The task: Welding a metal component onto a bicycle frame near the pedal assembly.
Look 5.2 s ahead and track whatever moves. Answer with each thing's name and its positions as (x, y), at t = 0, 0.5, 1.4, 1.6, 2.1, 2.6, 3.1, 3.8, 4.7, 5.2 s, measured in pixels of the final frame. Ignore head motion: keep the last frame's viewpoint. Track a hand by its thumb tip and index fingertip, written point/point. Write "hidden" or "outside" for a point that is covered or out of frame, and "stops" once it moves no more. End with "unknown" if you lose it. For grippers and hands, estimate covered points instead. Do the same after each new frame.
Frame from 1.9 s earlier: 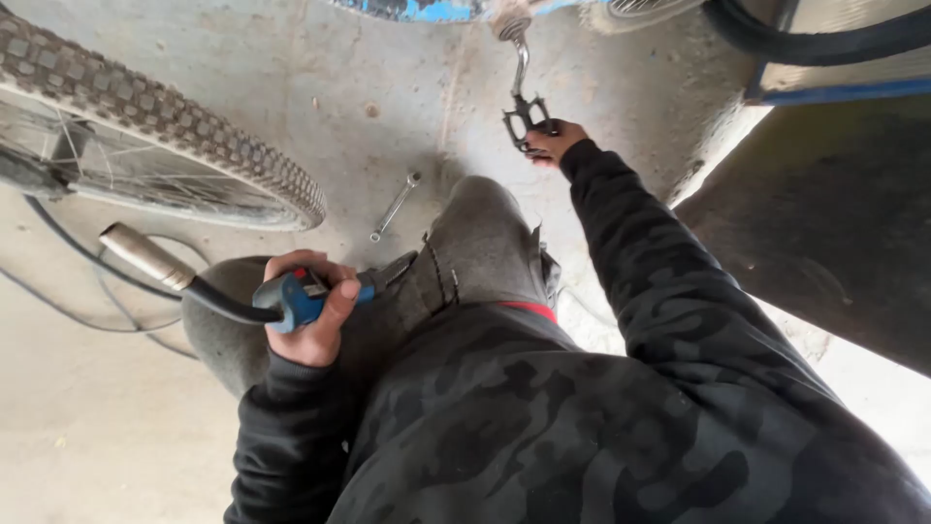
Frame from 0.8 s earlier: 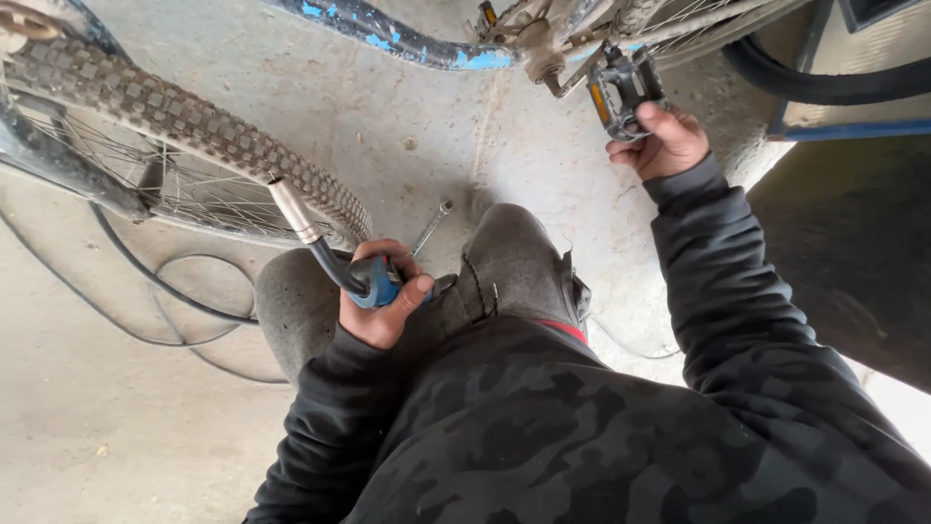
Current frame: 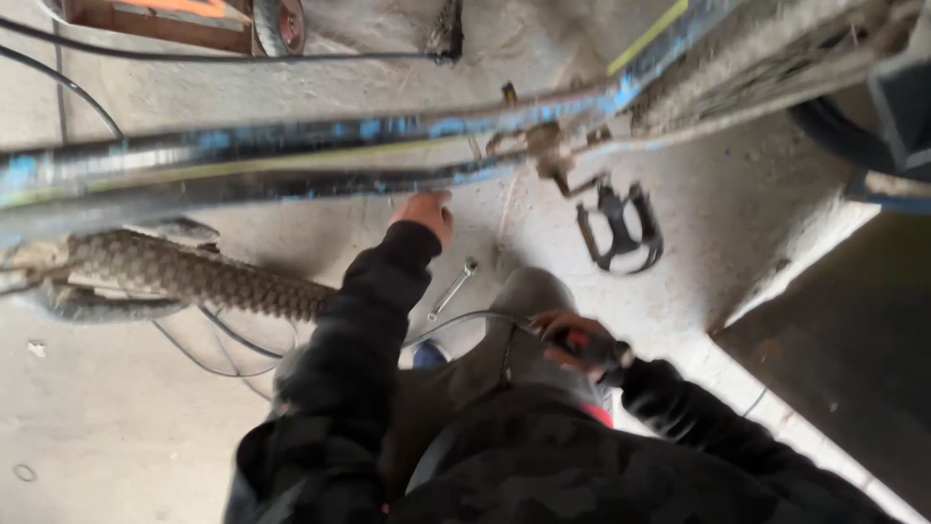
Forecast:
blue-handled welding torch: (585, 345) (601, 347) (594, 343) (591, 343) (591, 346) (591, 341) (568, 312) (458, 341) (522, 313) (612, 272)
black bicycle pedal with crank arm: (620, 230) (620, 230) (620, 230) (620, 230) (620, 230) (620, 230) (620, 230) (632, 244) (690, 209) (687, 209)
welding ground clamp with cable: (448, 29) (448, 29) (449, 156) (465, 136) (477, 134) (493, 131) (442, 119) stops
left hand: (446, 210)/(448, 193) (453, 91)/(441, 41) (454, 175)/(441, 171) (462, 145)/(457, 140) (483, 152)/(473, 155) (507, 128)/(498, 141) (466, 202)/(458, 172) (491, 372)/(471, 321) (555, 341)/(529, 296) (632, 292)/(605, 252)
right hand: (546, 356)/(544, 341) (556, 339)/(557, 326) (548, 332)/(551, 320) (545, 333)/(549, 321) (544, 334)/(547, 321) (542, 328)/(546, 315) (529, 309)/(535, 297) (593, 313)/(649, 282) (747, 221)/(708, 197) (639, 255)/(613, 246)

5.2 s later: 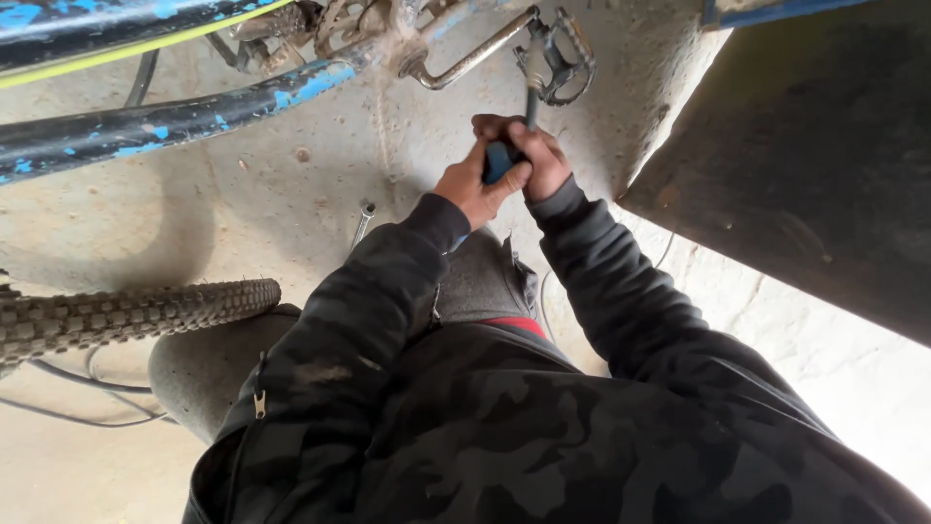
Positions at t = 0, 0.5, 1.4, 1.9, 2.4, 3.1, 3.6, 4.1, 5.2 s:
blue-handled welding torch: (500, 157) (492, 148) (475, 141) (480, 131) (479, 127) (474, 125) (470, 130) (461, 143) (473, 115)
left hand: (526, 172)/(489, 139) (506, 160)/(485, 136) (485, 148)/(484, 144) (483, 141)/(481, 152) (487, 137)/(482, 144) (487, 136)/(481, 145) (489, 147)/(476, 130) (482, 156)/(460, 159) (495, 116)/(481, 141)
right hand: (521, 127)/(492, 128) (509, 102)/(507, 84) (507, 86)/(506, 74) (507, 76)/(505, 75) (508, 73)/(505, 63) (508, 72)/(501, 72) (502, 73)/(499, 71) (502, 122)/(486, 114) (500, 85)/(493, 72)

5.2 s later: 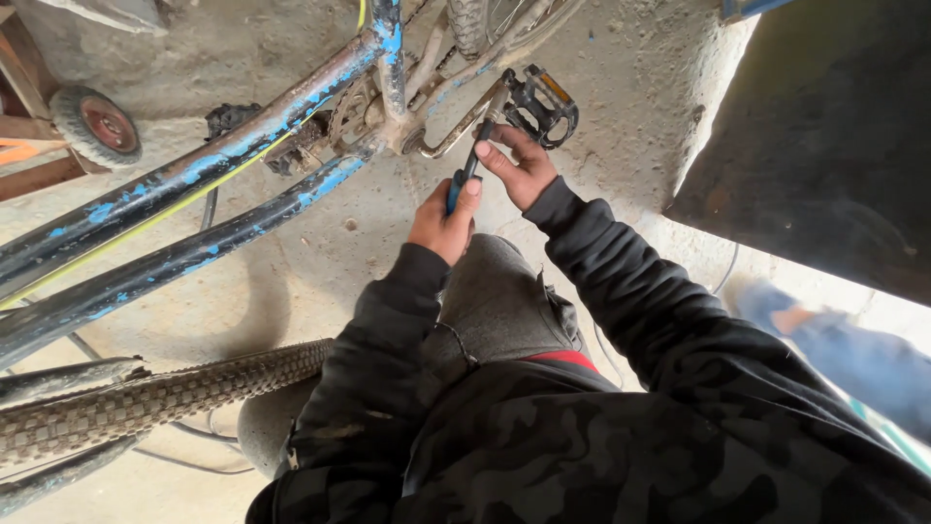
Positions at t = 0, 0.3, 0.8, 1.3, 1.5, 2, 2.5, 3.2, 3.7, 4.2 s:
left hand: (475, 182)/(474, 201) (473, 167)/(467, 198) (469, 169)/(462, 204) (471, 168)/(465, 202) (470, 169)/(464, 204) (474, 202)/(464, 216) (480, 195)/(472, 210) (487, 197)/(473, 198) stops
right hand: (482, 149)/(479, 137) (482, 136)/(471, 134) (488, 128)/(489, 115) (485, 123)/(473, 125) (487, 122)/(473, 127) (475, 160)/(464, 148) (475, 153)/(462, 146) (482, 149)/(462, 143) stops

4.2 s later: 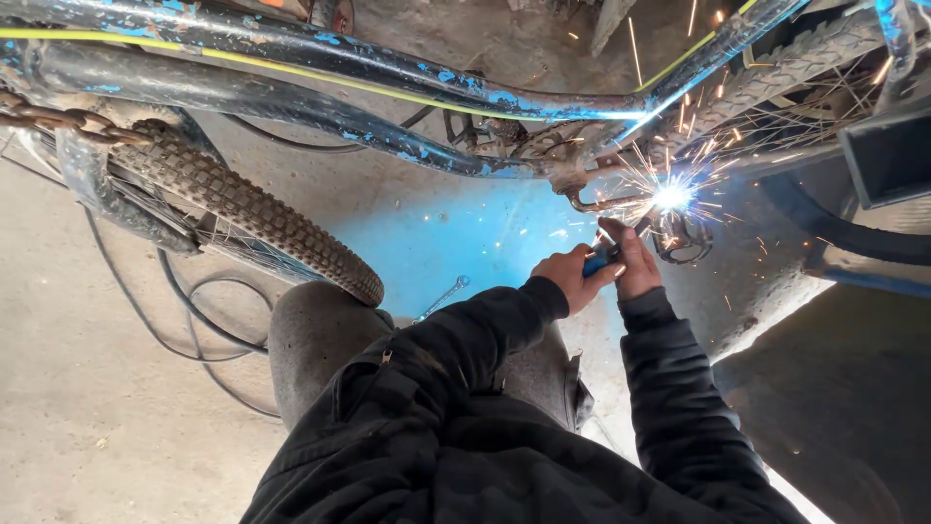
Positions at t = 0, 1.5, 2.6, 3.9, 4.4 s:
blue-handled welding torch: (601, 258) (580, 264) (595, 262) (596, 257) (567, 270)
left hand: (621, 272)/(589, 265) (591, 280)/(574, 271) (615, 277)/(587, 265) (617, 273)/(583, 261) (583, 285)/(564, 275)
right hand: (636, 231)/(611, 219) (675, 234)/(693, 227) (654, 249)/(664, 238) (656, 243)/(674, 228) (682, 250)/(699, 239)

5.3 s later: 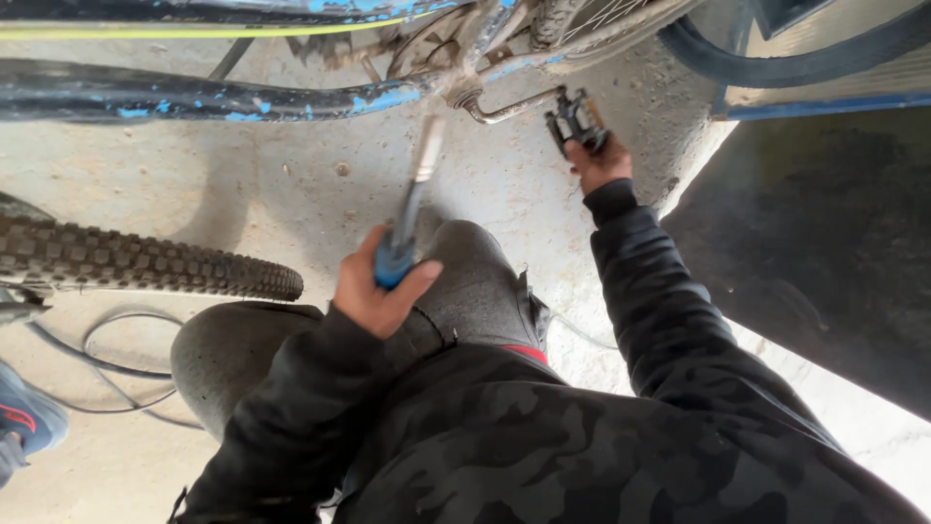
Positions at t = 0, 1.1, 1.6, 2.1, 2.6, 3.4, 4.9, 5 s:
blue-handled welding torch: (396, 255) (406, 228) (418, 225) (422, 222) (418, 219) (416, 216) (415, 226) (417, 227)
black bicycle pedal with crank arm: (576, 124) (480, 185) stops
left hand: (434, 269)/(409, 255) (428, 235)/(414, 250) (438, 231)/(427, 242) (440, 229)/(431, 242) (434, 228)/(429, 244) (433, 227)/(427, 243) (430, 238)/(424, 247) (433, 238)/(427, 246)
right hand: (570, 143)/(581, 134) (473, 204)/(470, 213) (440, 205)/(433, 203) (436, 207)/(435, 209) (434, 202)/(427, 205) (433, 198)/(427, 202) (440, 218)/(437, 210) (439, 217)/(436, 210)

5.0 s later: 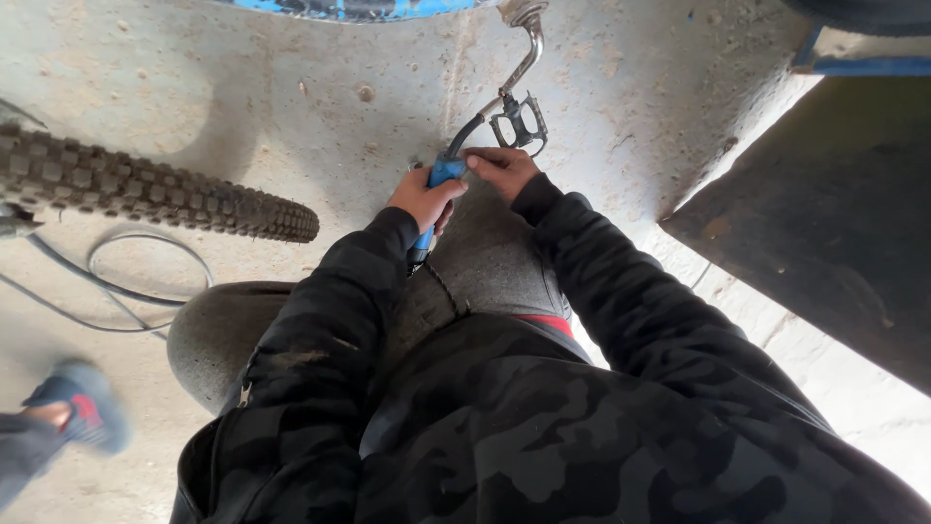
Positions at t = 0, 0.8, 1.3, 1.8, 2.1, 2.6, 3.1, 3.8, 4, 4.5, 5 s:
blue-handled welding torch: (445, 170) (450, 169) (451, 163) (451, 161) (419, 161) (399, 163) (366, 199) (374, 205) (373, 204) (364, 209) (364, 211)
black bicycle pedal with crank arm: (518, 125) (518, 125) (518, 125) (518, 125) (518, 125) (502, 133) (459, 150) (461, 151) (461, 150) (456, 152) (455, 154)
left hand: (463, 185)/(455, 194) (468, 180)/(461, 187) (466, 180)/(460, 193) (468, 178)/(460, 193) (441, 171)/(429, 187) (420, 177)/(416, 185) (385, 216)/(380, 219) (392, 204)/(388, 235) (394, 202)/(391, 228) (387, 206)/(379, 238) (393, 206)/(378, 244)
right hand: (470, 161)/(467, 153) (474, 156)/(466, 150) (474, 150)/(470, 148) (475, 148)/(473, 148) (490, 160)/(484, 164) (500, 151)/(508, 148) (464, 176)/(464, 169) (444, 188)/(435, 188) (447, 180)/(440, 183) (442, 179)/(433, 177) (443, 181)/(433, 178)

